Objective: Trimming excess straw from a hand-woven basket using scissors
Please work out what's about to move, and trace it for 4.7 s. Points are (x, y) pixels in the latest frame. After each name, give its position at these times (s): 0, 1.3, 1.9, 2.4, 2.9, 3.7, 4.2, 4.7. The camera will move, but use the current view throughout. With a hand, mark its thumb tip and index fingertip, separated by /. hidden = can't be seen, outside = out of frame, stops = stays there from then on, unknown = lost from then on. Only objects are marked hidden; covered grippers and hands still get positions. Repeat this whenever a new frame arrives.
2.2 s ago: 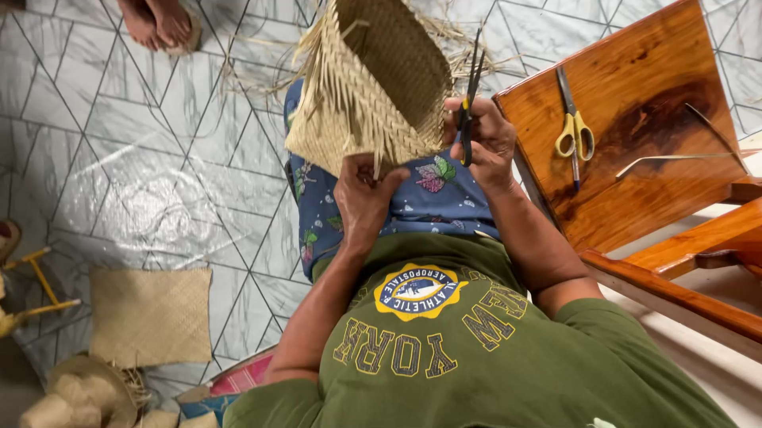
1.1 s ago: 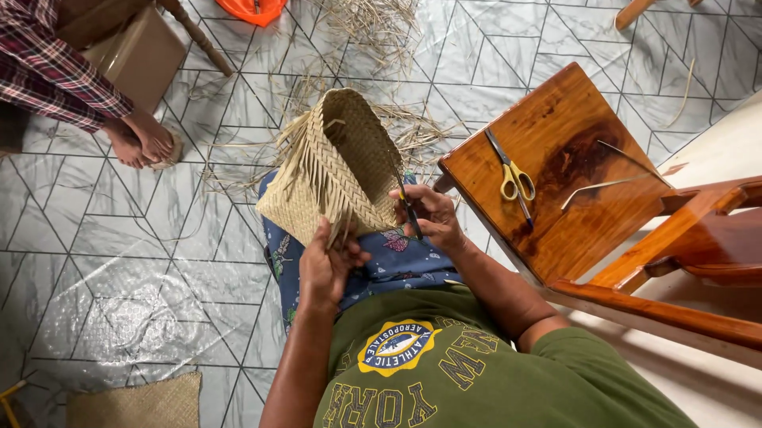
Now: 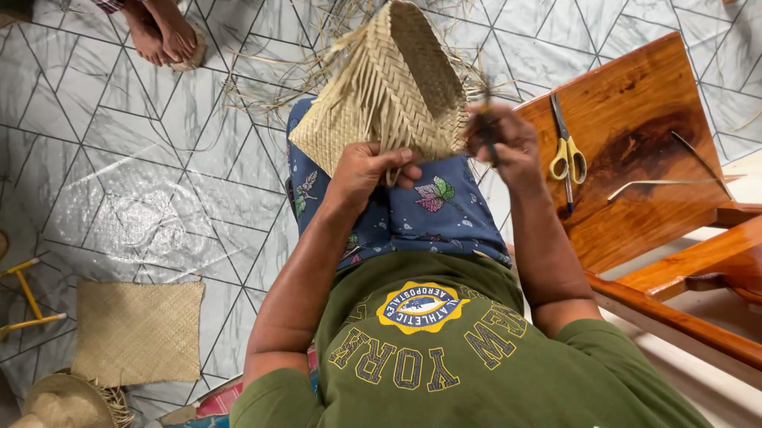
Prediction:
woven straw basket: (386, 93) (397, 95) (401, 93) (400, 94) (397, 96) (400, 109) (410, 126) (419, 133)
black-handled scissors: (487, 117) (437, 175) (436, 174) (434, 175) (475, 210) (465, 178) (460, 201) (459, 218)
left hand: (413, 154)/(413, 158) (408, 165)/(419, 178) (413, 168)/(423, 180) (416, 168)/(426, 179) (406, 161)/(412, 176) (415, 199)/(421, 212) (406, 239)/(409, 251) (415, 154)/(403, 120)
right hand: (478, 153)/(471, 112) (456, 206)/(440, 196) (455, 205)/(439, 197) (450, 206)/(437, 199) (486, 223)/(461, 206) (440, 214)/(451, 164) (438, 239)/(447, 185) (443, 252)/(446, 198)

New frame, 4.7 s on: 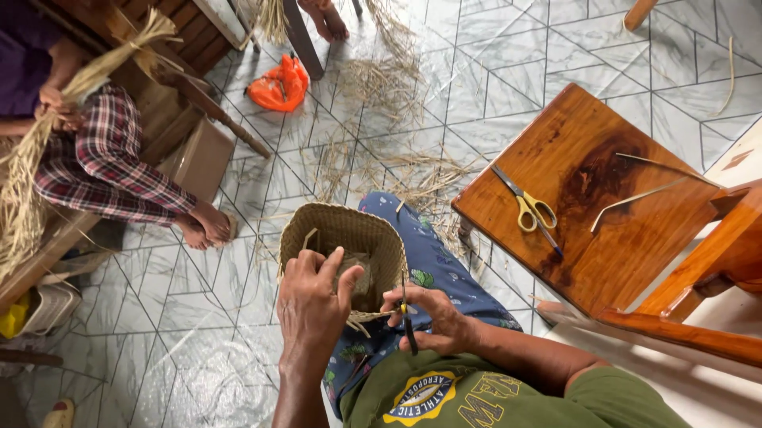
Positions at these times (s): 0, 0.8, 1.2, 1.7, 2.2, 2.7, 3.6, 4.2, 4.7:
woven straw basket: (348, 256) (348, 254) (351, 251) (341, 241) (333, 237) stops
black-handled scissors: (405, 309) (414, 283) (415, 281) (413, 254) (405, 239) (399, 300) (389, 280) stops
left hand: (357, 270)/(341, 248) (307, 302)/(307, 306) (310, 306)/(326, 303) (327, 289)/(338, 292) (352, 281)/(358, 282) (343, 273)/(345, 277) (350, 277)/(350, 285) (350, 281)/(353, 284) (353, 283)/(353, 285)
right hand: (401, 343)/(388, 296) (405, 319)/(397, 274) (405, 317)/(397, 273) (402, 295)/(395, 250) (403, 284)/(388, 241) (424, 320)/(415, 316) (413, 299)/(403, 291) (414, 305)/(403, 297) (410, 306)/(397, 298)

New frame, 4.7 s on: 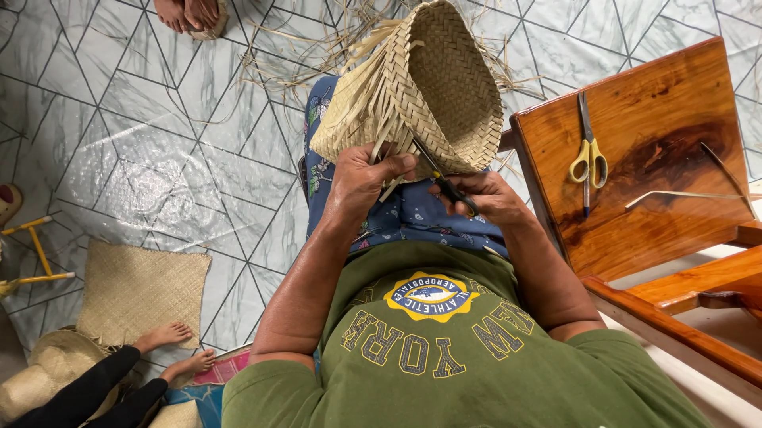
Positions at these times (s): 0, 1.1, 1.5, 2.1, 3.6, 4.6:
woven straw basket: (412, 93) (410, 91) (410, 91) (414, 92) (413, 88) (397, 98)
black-handled scissors: (436, 175) (428, 174) (428, 173) (426, 174) (428, 179) (466, 159)
left hand: (414, 158)/(411, 160) (411, 153)/(409, 160) (412, 157)/(408, 165) (414, 158)/(409, 166) (414, 158)/(409, 162) (423, 257)/(427, 251)
right hand: (454, 208)/(438, 193) (445, 213)/(433, 202) (443, 209)/(431, 200) (439, 208)/(426, 197) (444, 217)/(428, 194) (444, 208)/(448, 155)

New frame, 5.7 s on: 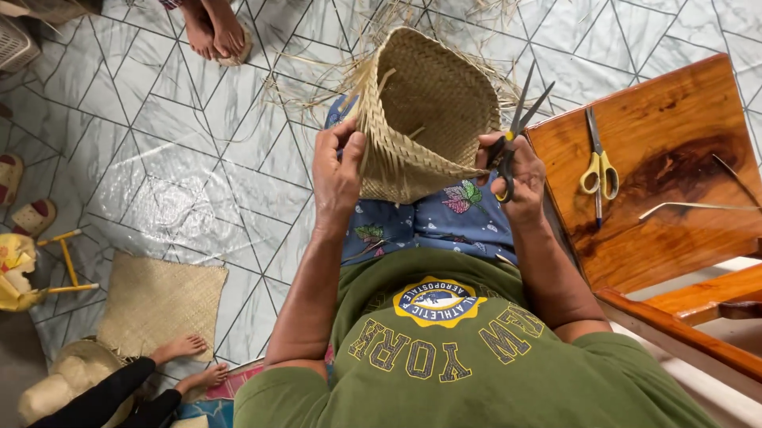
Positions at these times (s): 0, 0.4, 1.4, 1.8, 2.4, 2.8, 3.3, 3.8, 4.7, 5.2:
black-handled scissors: (510, 138) (507, 133) (500, 142) (503, 141) (504, 148) (529, 182) (459, 189) (451, 181) stops
left hand: (359, 134)/(351, 120) (427, 196)/(379, 170) (376, 158)/(372, 170) (392, 170)/(394, 174) (384, 150)/(397, 160) (410, 147)/(405, 149) (415, 158)/(411, 157) (417, 163)/(414, 161) (421, 167)/(416, 165) (421, 167)/(416, 168)
right hand: (495, 189)/(486, 139) (487, 181)/(481, 134) (491, 190)/(475, 144) (497, 194)/(480, 145) (504, 199)/(479, 151) (526, 228)/(499, 188) (479, 222)/(467, 203) (466, 214)/(456, 201) (469, 213)/(457, 200) (462, 213)/(451, 198)

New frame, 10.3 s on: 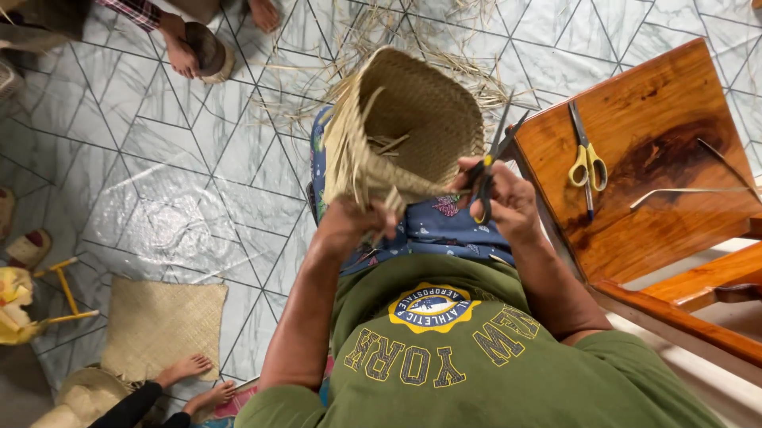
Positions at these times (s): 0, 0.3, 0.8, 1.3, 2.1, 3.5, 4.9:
woven straw basket: (402, 128) (389, 174) (388, 178) (402, 167) (396, 127) (391, 130) (400, 125)
black-handled scissors: (488, 163) (475, 192) (468, 195) (468, 200) (501, 115) (491, 142) (434, 190)
bunch of straw clippings: (392, 202) (366, 264) (329, 374) hidden hidden hidden hidden
left hand: (396, 213)/(391, 221) (401, 288)/(389, 291) (315, 354)/(339, 347) (434, 203)/(423, 171) (402, 206)/(350, 172) (381, 200)/(381, 202) (399, 182)/(397, 185)
right hand: (465, 209)/(463, 160) (461, 244)/(455, 195) (468, 227)/(451, 189) (453, 240)/(451, 193) (475, 156)/(480, 120) (468, 179)/(475, 135) (456, 219)/(447, 215)

